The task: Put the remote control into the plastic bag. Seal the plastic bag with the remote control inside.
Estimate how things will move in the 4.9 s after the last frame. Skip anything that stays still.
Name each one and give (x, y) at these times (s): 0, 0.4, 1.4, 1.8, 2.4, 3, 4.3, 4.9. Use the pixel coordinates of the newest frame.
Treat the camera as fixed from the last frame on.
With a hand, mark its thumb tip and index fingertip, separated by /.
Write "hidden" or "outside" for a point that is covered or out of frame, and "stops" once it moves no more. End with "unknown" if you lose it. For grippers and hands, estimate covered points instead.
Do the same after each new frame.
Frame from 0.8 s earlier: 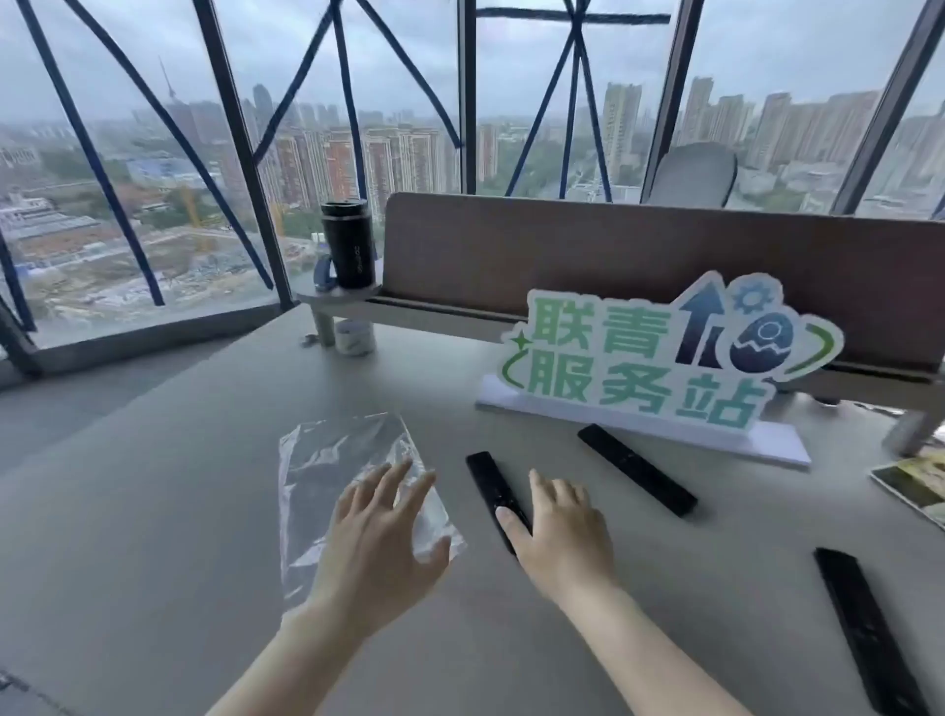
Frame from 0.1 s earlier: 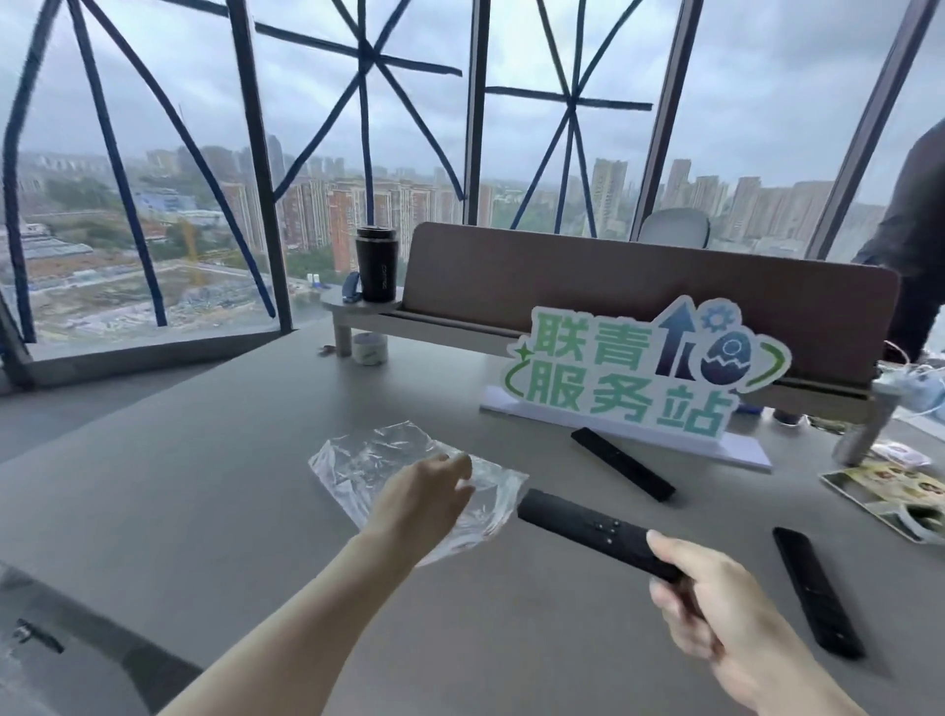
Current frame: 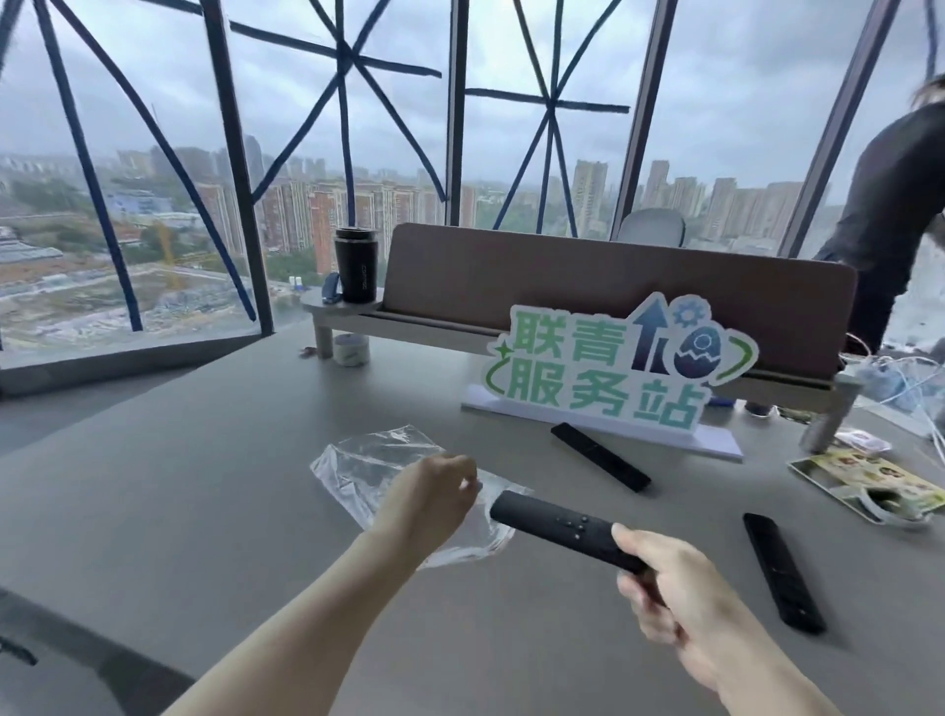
clear plastic zip bag: (413, 495) (455, 506) (473, 514) (478, 518) (488, 528) (482, 540) (648, 542) (641, 508)
black remote control: (573, 533) (468, 533) (468, 533) (468, 533) (468, 533) (468, 533) hidden hidden
black remote control: (601, 456) (601, 456) (630, 563) (530, 559) (530, 559) hidden hidden hidden
black remote control: (781, 571) (781, 571) (781, 571) (781, 571) (741, 588) (519, 566) hidden hidden
left hand: (476, 479)/(472, 481) (499, 472)/(492, 491) (538, 473)/(542, 487) (536, 477)/(538, 488) (556, 503)/(559, 511) (531, 521)/(535, 518) (514, 406)/(512, 404) (607, 377)/(604, 377)
right hand: (614, 537)/(608, 564) (598, 523)/(579, 528) (694, 583)/(697, 631) (645, 554)/(636, 591) (744, 593)/(767, 627) (606, 557)/(613, 545) (756, 372)/(726, 361) (623, 373)/(630, 380)

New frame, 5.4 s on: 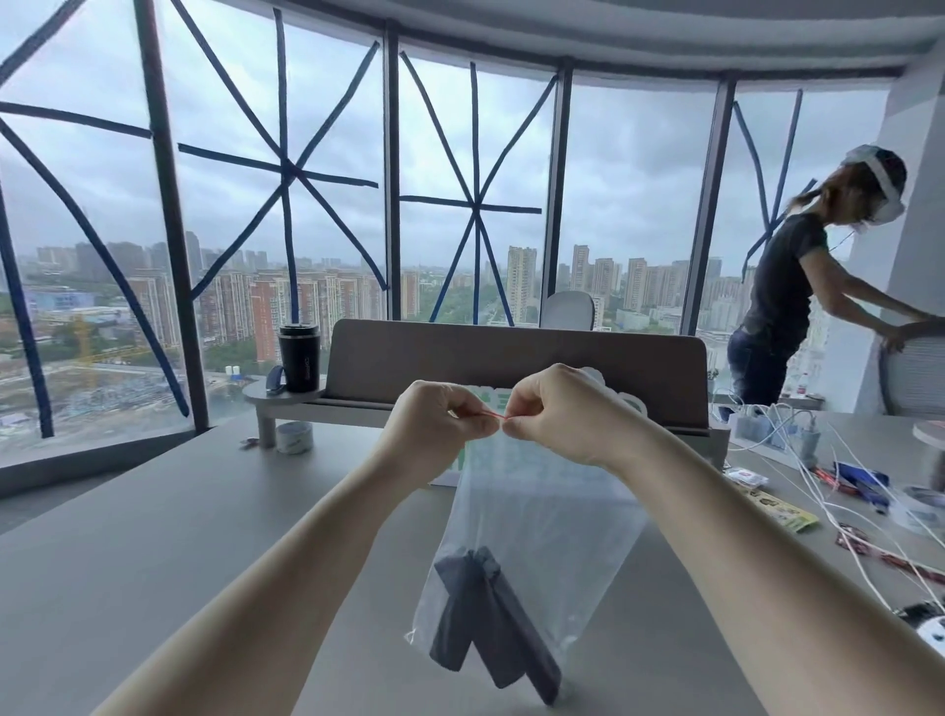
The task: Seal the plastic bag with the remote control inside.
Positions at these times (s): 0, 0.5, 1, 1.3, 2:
clear plastic zip bag: (520, 539) (476, 530) (450, 521) (399, 512) (309, 500)
left hand: (499, 422)/(494, 422) (421, 405)/(422, 409) (369, 401)/(369, 403) (329, 405)/(329, 404) (237, 506)/(239, 498)
right hand: (506, 414)/(510, 423) (544, 431)/(550, 444) (530, 416)/(550, 431) (452, 390)/(474, 403) (335, 518)/(340, 525)

